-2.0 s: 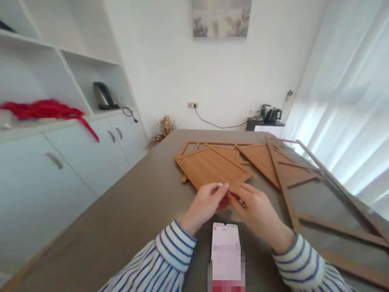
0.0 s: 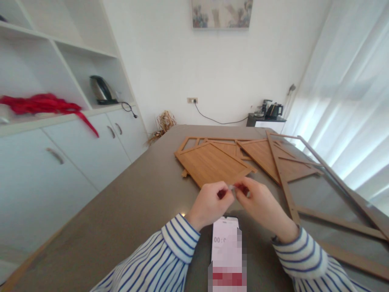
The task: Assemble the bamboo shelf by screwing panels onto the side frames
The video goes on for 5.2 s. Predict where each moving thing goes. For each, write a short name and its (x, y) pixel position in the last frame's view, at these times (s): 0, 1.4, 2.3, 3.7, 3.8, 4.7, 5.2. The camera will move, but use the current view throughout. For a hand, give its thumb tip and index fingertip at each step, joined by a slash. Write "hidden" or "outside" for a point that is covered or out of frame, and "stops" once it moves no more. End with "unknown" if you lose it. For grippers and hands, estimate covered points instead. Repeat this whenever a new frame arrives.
small clear plastic bag: (232, 191) (234, 179) (237, 180) (234, 173) (230, 173) (227, 178) (234, 185)
bunch of screws: hidden (231, 181) (240, 194) (241, 195) (239, 193) (245, 210) (245, 210)
left hand: (231, 193)/(229, 202) (225, 177)/(225, 178) (229, 181)/(229, 178) (222, 173)/(221, 172) (219, 171)/(216, 171) (217, 171)/(215, 173) (224, 180)/(219, 179)
right hand: (237, 191)/(233, 192) (242, 183)/(234, 180) (240, 186)/(233, 182) (237, 183)/(234, 189) (235, 188)/(235, 194) (247, 192)/(242, 192) (241, 186)/(240, 181)

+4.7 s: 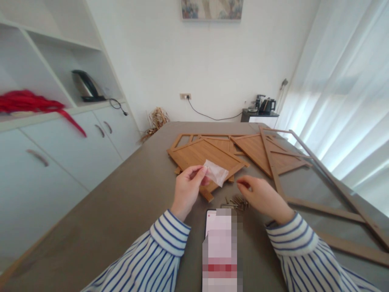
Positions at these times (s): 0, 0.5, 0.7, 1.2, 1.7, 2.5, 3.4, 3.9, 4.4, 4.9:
small clear plastic bag: (216, 173) (222, 178) (222, 181) (181, 183) (151, 199) (142, 200) (140, 202) (134, 203) stops
long bamboo side frame: (308, 188) (308, 188) (308, 188) (308, 188) (308, 188) (314, 185) (329, 166) (280, 135) hidden hidden
left hand: (208, 167)/(206, 169) (215, 175)/(211, 174) (216, 177)/(215, 181) (175, 184)/(171, 185) (137, 205)/(132, 201) (122, 204)/(119, 198) (121, 206)/(127, 208) (179, 228)/(180, 202) (279, 284)/(263, 209) unknown
right hand: (239, 186)/(234, 186) (232, 180)/(231, 176) (231, 182)/(229, 177) (236, 178)/(233, 176) (266, 176)/(263, 173) (277, 193)/(286, 199) (322, 209)/(326, 213) (341, 225)/(335, 217) unknown

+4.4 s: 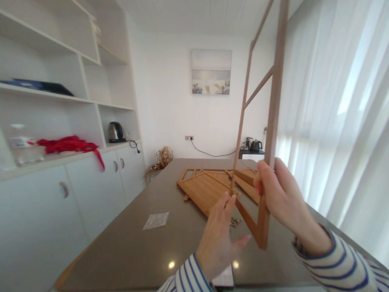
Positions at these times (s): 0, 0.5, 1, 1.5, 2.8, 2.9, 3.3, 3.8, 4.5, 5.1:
long bamboo side frame: (258, 114) (236, 142) (237, 159) (249, 172) (257, 175) (257, 176) (258, 178) (256, 181) (249, 184) (249, 185)
bamboo shelf panel: (207, 191) (207, 191) (207, 191) (207, 191) (213, 187) (213, 185) (206, 180) (201, 169) (186, 164) (187, 165)
left hand: (244, 237)/(233, 197) (198, 214)/(205, 213) (140, 178)/(150, 187) (154, 168)/(162, 178) (208, 204)/(207, 206) (206, 201)/(206, 201) (199, 197)/(197, 194) (193, 190)/(190, 187) (179, 187)/(173, 182) (176, 186)/(172, 181)
right hand: (260, 163)/(262, 180) (211, 150)/(218, 162) (264, 173)/(273, 167) (257, 183)/(262, 187) (262, 187)/(266, 194) (262, 187)/(266, 194) (263, 189)/(267, 196) (261, 190)/(265, 197) (250, 191)/(253, 197) (249, 193)/(252, 197)

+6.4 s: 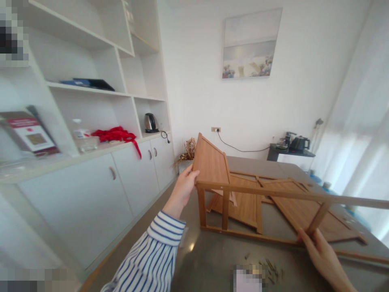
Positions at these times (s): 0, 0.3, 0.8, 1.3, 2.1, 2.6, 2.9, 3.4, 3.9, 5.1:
bamboo shelf panel: (212, 170) (215, 176) (213, 183) (220, 185) (205, 182) (204, 184) (200, 182) (214, 187) (219, 190) (208, 193)
left hand: (200, 173)/(200, 164) (204, 172)/(207, 167) (205, 174)/(210, 171) (207, 180)/(214, 175) (191, 171)/(197, 171) (191, 175)/(197, 175) (188, 173)/(194, 173) (202, 177)/(209, 176) (209, 179)/(211, 183) (209, 181)/(206, 188)

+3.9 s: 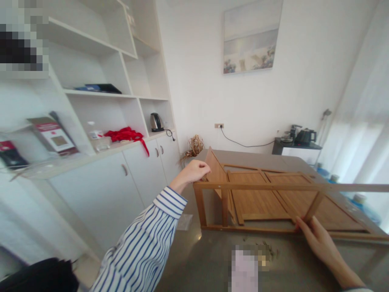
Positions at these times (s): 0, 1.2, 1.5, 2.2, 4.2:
long bamboo side frame: (298, 210) (295, 209) (297, 209) (298, 212) (298, 201)
bamboo shelf panel: (218, 180) (208, 182) (211, 183) (218, 184) (227, 169)
left hand: (208, 170)/(211, 174) (208, 171)/(205, 178) (211, 174)/(210, 181) (216, 178)/(217, 183) (220, 188)/(224, 184)
right hand: (298, 222)/(299, 226) (295, 222)/(296, 226) (296, 223)/(298, 224) (297, 224)/(302, 224) (217, 169)/(220, 164)

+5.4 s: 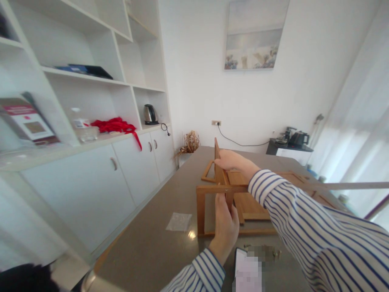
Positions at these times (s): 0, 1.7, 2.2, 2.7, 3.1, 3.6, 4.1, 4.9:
long bamboo side frame: (307, 199) (305, 201) (306, 203) (304, 202) (305, 211) (307, 210) (310, 212) (304, 207)
bamboo shelf panel: (220, 174) (220, 176) (212, 179) (212, 180) (210, 181) (208, 181) stops
left hand: (229, 207)/(224, 192) (230, 208)/(224, 193) (228, 214)/(222, 198) (225, 214)/(220, 198) (224, 213)/(219, 197) (227, 213)/(217, 195) (217, 207)/(216, 194) (217, 201)/(219, 192)
right hand: (214, 165)/(216, 160) (215, 169)/(216, 164) (208, 176)/(211, 173) (207, 168)/(213, 170) (229, 206)/(217, 184) (228, 205)/(214, 186) (227, 205)/(215, 186) (227, 202)/(214, 186)

